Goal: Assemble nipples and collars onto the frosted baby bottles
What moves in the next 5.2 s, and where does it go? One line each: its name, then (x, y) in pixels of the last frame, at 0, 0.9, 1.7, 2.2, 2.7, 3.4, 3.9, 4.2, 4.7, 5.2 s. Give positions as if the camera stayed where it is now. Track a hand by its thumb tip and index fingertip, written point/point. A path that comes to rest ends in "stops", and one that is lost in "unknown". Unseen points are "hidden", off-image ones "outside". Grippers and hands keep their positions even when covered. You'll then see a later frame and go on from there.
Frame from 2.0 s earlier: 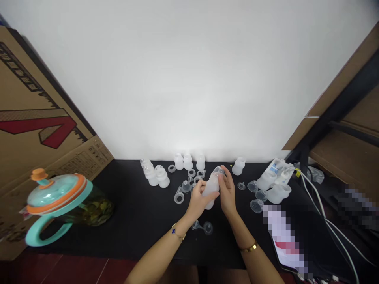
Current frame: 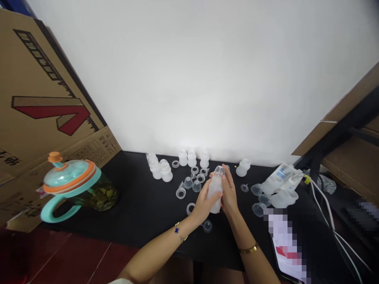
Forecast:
frosted baby bottle with clear top: (216, 189) (214, 189) (210, 185) (209, 188) (208, 185) stops
left hand: (222, 191)/(217, 177) (220, 189)/(216, 176) (206, 184)/(204, 169) (201, 188)/(204, 172) (201, 182)/(203, 170) (206, 183)/(204, 170) stops
right hand: (223, 174)/(222, 165) (223, 174)/(221, 164) (212, 187)/(215, 172) (219, 188)/(214, 179) (201, 197)/(213, 173) (203, 191)/(215, 172) (210, 186)/(215, 173) (210, 187)/(214, 174) (204, 187)/(213, 169) (205, 185)/(212, 172)

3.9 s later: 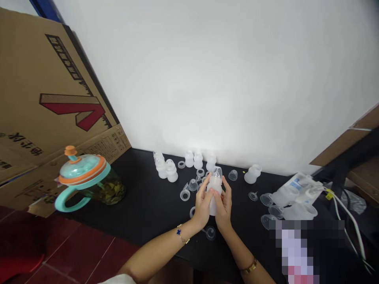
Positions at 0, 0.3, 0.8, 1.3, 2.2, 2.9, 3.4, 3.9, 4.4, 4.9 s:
left hand: (212, 186)/(210, 174) (212, 187)/(210, 174) (211, 186)/(209, 173) (210, 185)/(209, 173) (211, 186)/(210, 174) (213, 185)/(213, 175) (212, 186)/(212, 177) (212, 188)/(211, 175) (212, 188)/(211, 177) (213, 194)/(213, 182)
right hand: (216, 191)/(222, 177) (216, 192)/(221, 179) (210, 191)/(220, 173) (211, 190)/(219, 177) (213, 191)/(220, 180) (215, 190)/(222, 178) (214, 191)/(220, 181) (214, 192)/(223, 179) (214, 193)/(220, 181) (216, 198)/(224, 186)

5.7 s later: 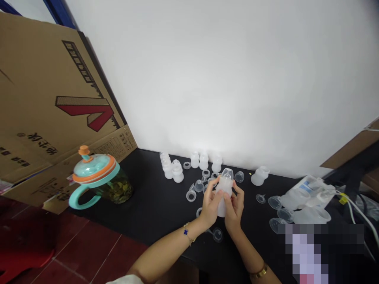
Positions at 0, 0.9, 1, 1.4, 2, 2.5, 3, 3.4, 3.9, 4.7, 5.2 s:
frosted baby bottle with clear top: (224, 191) (148, 164) (145, 164) (151, 167) (151, 168) (152, 172) stops
left hand: (222, 190)/(221, 179) (153, 162)/(141, 160) (150, 162)/(139, 161) (156, 168)/(146, 163) (154, 166)/(138, 165) (202, 178)/(187, 164) (209, 179)/(207, 186) (215, 182)/(210, 191) (217, 183)/(216, 189) (217, 182)/(216, 189) (213, 181)/(216, 171)
right hand: (227, 194)/(231, 183) (226, 188)/(233, 175) (225, 188)/(232, 175) (226, 186)/(229, 176) (229, 184)/(228, 178) (237, 183)/(234, 178) (221, 189)/(216, 181) (216, 190)/(216, 181) (216, 190)/(214, 183) (217, 186)/(214, 181) (224, 185)/(218, 181)

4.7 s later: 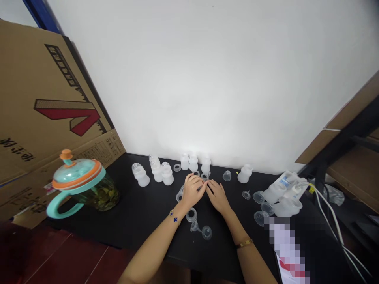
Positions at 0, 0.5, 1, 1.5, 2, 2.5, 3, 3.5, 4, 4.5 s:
translucent collar ring: (205, 177) (205, 177) (205, 177) (205, 177) (205, 177) (205, 177) (205, 177) (205, 179) (205, 185) (204, 178)
clear silicone nipple: hidden (199, 182) (201, 180) (207, 181) (205, 181) (205, 182) (216, 183) (219, 187) stops
left hand: (205, 182)/(205, 188) (203, 181)/(204, 171) (205, 181)/(205, 174) (207, 184)/(209, 173) (206, 182)/(206, 179) (205, 183)/(209, 178) (206, 183)/(208, 180) (207, 187)/(209, 181) (204, 186)/(207, 187) (205, 181)/(204, 176)
right hand: (206, 186)/(203, 182) (212, 184)/(207, 180) (215, 182)/(211, 176) (217, 179)/(204, 179) (216, 179)/(203, 178) (210, 184)/(206, 180) (220, 184)/(218, 178) (223, 186)/(220, 180) stops

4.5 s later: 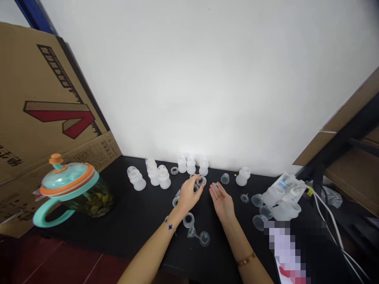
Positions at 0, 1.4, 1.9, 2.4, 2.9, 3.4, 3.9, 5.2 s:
translucent collar ring: (201, 181) (202, 183) (202, 182) (205, 185) (206, 187) stops
clear silicone nipple: (217, 189) (212, 186) (213, 187) (209, 187) (207, 189) (206, 191) hidden (207, 189)
left hand: (202, 184)/(202, 179) (204, 185)/(202, 176) (204, 185)/(203, 176) (206, 188)/(206, 178) (207, 190)/(208, 180) (209, 193)/(210, 182) (206, 188)/(209, 186) (208, 189)/(208, 180)
right hand: (218, 189)/(218, 183) (213, 188)/(216, 183) (212, 190)/(216, 185) (212, 189)/(212, 182) (211, 188)/(209, 184) stops

